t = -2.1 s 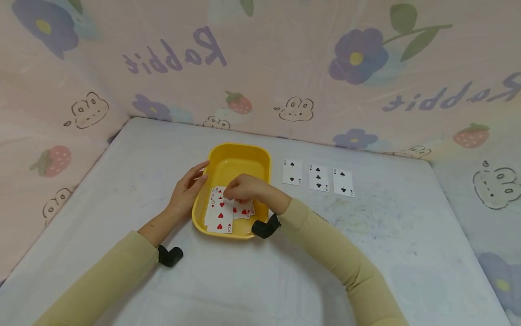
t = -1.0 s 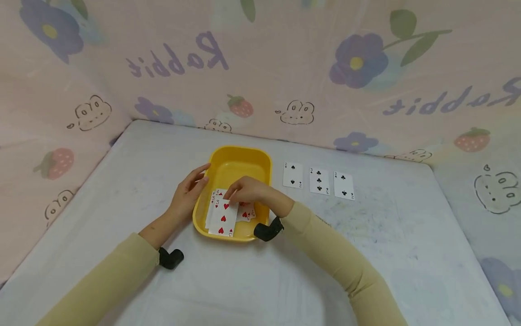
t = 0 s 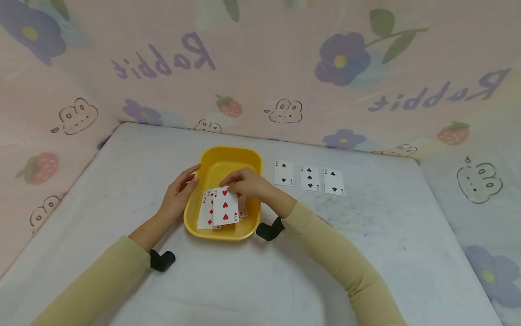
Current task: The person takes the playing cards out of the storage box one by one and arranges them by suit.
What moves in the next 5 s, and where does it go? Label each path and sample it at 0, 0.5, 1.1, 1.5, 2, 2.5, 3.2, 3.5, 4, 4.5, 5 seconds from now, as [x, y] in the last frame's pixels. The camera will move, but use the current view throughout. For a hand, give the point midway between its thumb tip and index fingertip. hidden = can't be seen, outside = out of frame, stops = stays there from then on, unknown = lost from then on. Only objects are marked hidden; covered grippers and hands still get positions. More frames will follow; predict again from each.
three of hearts card: [225, 206] [242, 190] [263, 184] [285, 180] [303, 181] [320, 180] [346, 184] [349, 184] [355, 185] stops
right hand: [226, 189] [243, 173] [266, 165] [288, 164] [307, 165] [325, 166] [348, 169] [352, 169] [357, 172] stops

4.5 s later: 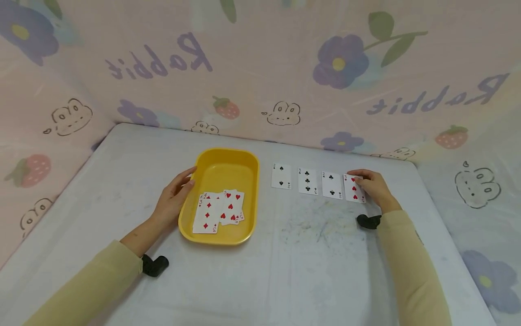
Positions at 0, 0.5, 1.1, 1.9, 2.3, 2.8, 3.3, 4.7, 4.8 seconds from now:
right hand: [356, 176] [357, 176] [351, 168] [304, 168] [280, 171] [244, 173] [219, 180] [210, 208] [211, 206]

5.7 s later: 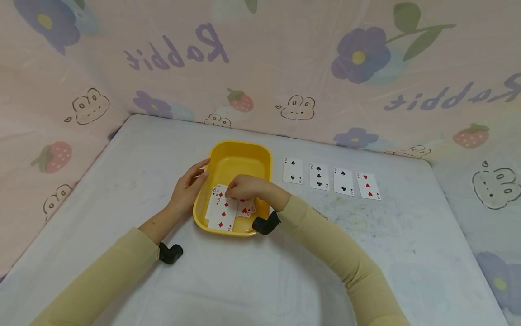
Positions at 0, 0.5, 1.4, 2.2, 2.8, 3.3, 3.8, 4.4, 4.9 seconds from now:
three of diamonds card: [223, 214] [223, 213] [237, 190] [274, 176] [293, 183] [289, 197] [286, 202] stops
right hand: [227, 198] [226, 198] [239, 177] [276, 160] [297, 169] [294, 184] [293, 192] stops

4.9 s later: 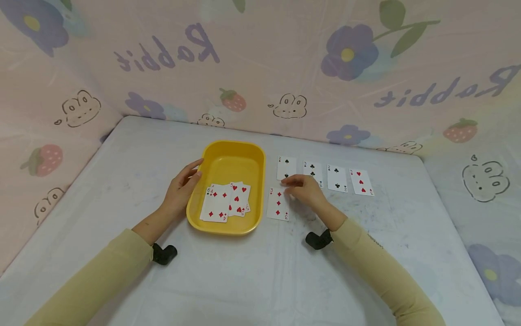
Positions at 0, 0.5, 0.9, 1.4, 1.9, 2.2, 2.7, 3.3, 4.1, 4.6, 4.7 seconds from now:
four of diamonds card: [217, 204] [217, 204] [217, 204] [217, 204] [217, 204] [216, 206] [215, 212] [214, 211] [212, 203] [222, 194] [226, 192]
right hand: [287, 187] [276, 168] [257, 160] [229, 171] [220, 182] [222, 185] [221, 194] [218, 196] [217, 187] [226, 178] [230, 175]

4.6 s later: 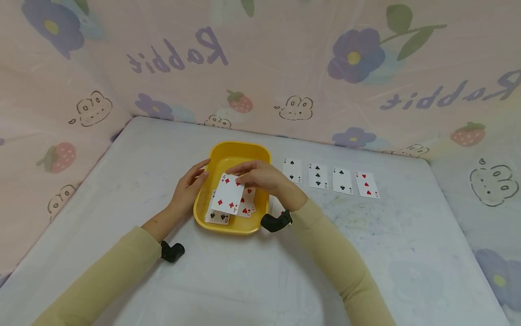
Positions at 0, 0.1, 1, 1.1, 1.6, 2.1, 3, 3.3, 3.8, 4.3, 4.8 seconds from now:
four of diamonds card: [228, 194] [232, 192] [275, 190] [281, 191] [305, 195] [313, 202] stops
right hand: [233, 177] [236, 175] [278, 174] [285, 176] [311, 180] [317, 189] [316, 187] [319, 188] [313, 182] [288, 169] [265, 165]

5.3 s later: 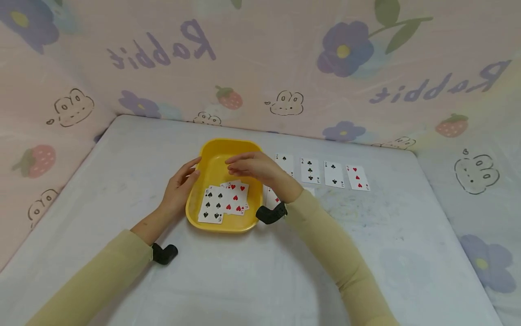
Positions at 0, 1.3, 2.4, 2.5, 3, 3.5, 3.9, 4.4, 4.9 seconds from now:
six of spades card: [213, 205] [213, 205] [218, 210] [217, 211] [216, 211] [216, 210] [217, 210] [219, 203] [230, 195]
right hand: [230, 165] [217, 186] [220, 191] [221, 192] [220, 193] [219, 192] [218, 196] [222, 189] [235, 179]

